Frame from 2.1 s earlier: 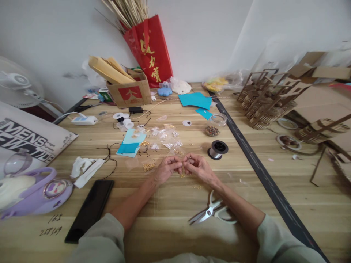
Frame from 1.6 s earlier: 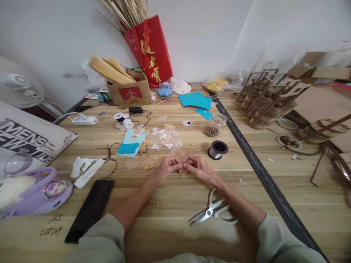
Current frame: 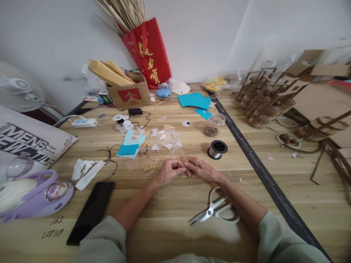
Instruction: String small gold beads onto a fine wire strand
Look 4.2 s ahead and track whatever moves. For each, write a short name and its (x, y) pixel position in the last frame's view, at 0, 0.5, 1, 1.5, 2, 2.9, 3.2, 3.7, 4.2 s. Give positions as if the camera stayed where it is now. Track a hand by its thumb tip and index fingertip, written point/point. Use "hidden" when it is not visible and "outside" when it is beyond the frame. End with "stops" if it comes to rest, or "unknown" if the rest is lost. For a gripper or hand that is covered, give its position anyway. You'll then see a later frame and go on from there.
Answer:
left hand: (187, 170)/(184, 171) (188, 170)/(185, 171) (188, 169)/(183, 169) (187, 167)/(186, 169) (185, 166)/(184, 170) (188, 172)/(194, 170) (187, 171)/(192, 173) (190, 172)/(192, 173) (183, 163)/(185, 169)
right hand: (183, 164)/(188, 171) (185, 159)/(189, 168) (195, 148)/(195, 156) (205, 142)/(205, 150) (208, 139)/(209, 146) (199, 146)/(198, 150) (199, 146)/(199, 150) (199, 146)/(199, 151) (194, 149)/(192, 148)

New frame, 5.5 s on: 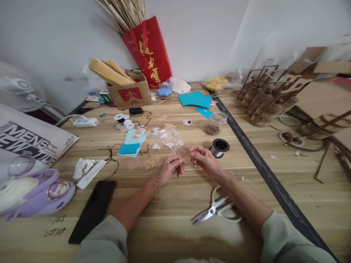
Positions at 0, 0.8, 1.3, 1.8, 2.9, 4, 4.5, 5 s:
right hand: (191, 155)/(191, 153) (187, 159)/(187, 159) (187, 160)/(186, 160) (187, 160)/(186, 158) (187, 160)/(188, 160) (187, 161)/(186, 161) stops

